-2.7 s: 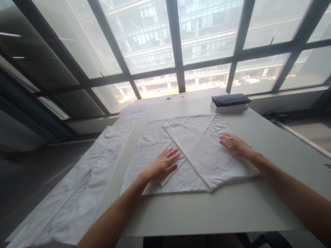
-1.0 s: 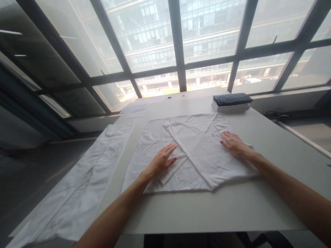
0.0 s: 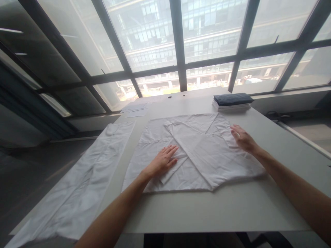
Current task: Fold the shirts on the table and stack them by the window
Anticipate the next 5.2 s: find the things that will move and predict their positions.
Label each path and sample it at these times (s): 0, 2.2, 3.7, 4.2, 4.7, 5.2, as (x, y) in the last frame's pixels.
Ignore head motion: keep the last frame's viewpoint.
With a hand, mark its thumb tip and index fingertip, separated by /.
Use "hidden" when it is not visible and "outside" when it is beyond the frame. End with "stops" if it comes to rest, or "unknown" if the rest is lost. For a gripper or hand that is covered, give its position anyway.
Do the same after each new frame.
white shirt: (192, 151) (193, 148) (190, 141) (191, 141) (193, 149) (192, 155)
left hand: (177, 160)/(179, 148) (117, 188)/(120, 189) (139, 147)/(142, 144) (142, 150)/(139, 140) (124, 184)/(125, 189) (153, 177)/(160, 170)

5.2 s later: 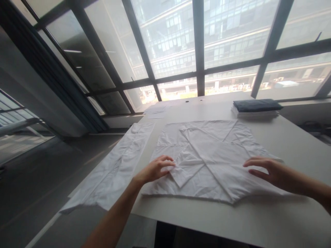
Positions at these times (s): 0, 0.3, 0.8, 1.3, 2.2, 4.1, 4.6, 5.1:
white shirt: (208, 158) (209, 158) (209, 156) (209, 156) (209, 154) (207, 157) (208, 145) (205, 143)
left hand: (170, 172)/(176, 167) (177, 154)/(180, 156) (176, 138)/(177, 140) (177, 154)/(179, 155) (182, 153)/(179, 154) (148, 190)/(151, 192) (153, 146)/(152, 146) (162, 144)/(161, 146)
right hand: (247, 172)/(243, 168) (226, 168)/(222, 167) (193, 163)/(189, 152) (185, 175)/(183, 163) (196, 160)/(197, 163) unknown

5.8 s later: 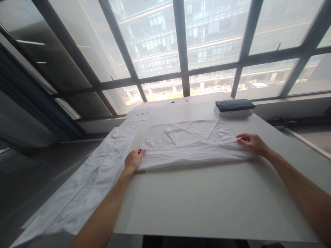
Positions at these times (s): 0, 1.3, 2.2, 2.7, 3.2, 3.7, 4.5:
left hand: (145, 150)/(143, 154) (189, 155)/(189, 144) (162, 158)/(161, 149) (149, 159)/(147, 152) (161, 154)/(159, 144) (197, 164)/(196, 151) (152, 156)/(149, 149)
right hand: (236, 139)/(236, 139) (212, 152)/(211, 143) (212, 152)/(210, 143) (221, 149)/(219, 140) (228, 136)/(226, 126) (207, 156)/(203, 147) (225, 147)/(224, 137)

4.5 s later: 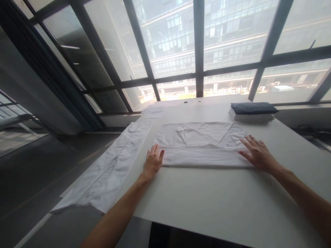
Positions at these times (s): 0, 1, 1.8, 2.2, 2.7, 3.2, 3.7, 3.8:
white shirt: (203, 145) (206, 153) (209, 153) (209, 153) (209, 153) (205, 154) stops
left hand: (165, 151)/(162, 145) (183, 168)/(187, 159) (184, 169)/(185, 156) (173, 168)/(171, 156) (158, 172)/(155, 161) (169, 130)/(169, 127) (167, 126)/(166, 126) (166, 125)/(165, 125)
right hand: (239, 150)/(239, 140) (227, 158)/(227, 161) (218, 161)/(215, 149) (219, 161)/(215, 150) (226, 162)/(222, 148) (236, 130)/(233, 127) (236, 127)/(235, 127) (238, 127)/(236, 126)

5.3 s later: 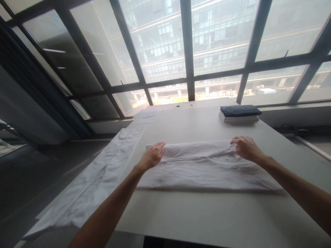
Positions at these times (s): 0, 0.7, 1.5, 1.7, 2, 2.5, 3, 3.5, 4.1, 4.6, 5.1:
left hand: (164, 150)/(167, 144) (173, 149)/(173, 143) (155, 146)/(155, 141) (167, 160)/(170, 148) (159, 162)/(164, 159) (158, 140)/(159, 139) (166, 151)/(173, 143) (172, 154)/(177, 154) (180, 156)/(182, 147) (187, 160)/(190, 151) (178, 163)/(175, 163)
right hand: (236, 146)/(229, 146) (202, 149)/(201, 142) (204, 149)/(202, 143) (204, 149)/(202, 143) (205, 147)/(203, 149) (201, 149)/(203, 151) (201, 137)/(202, 140) (200, 137)/(202, 141) (201, 138)/(202, 142) (200, 139)/(201, 143) (200, 141)/(201, 145)

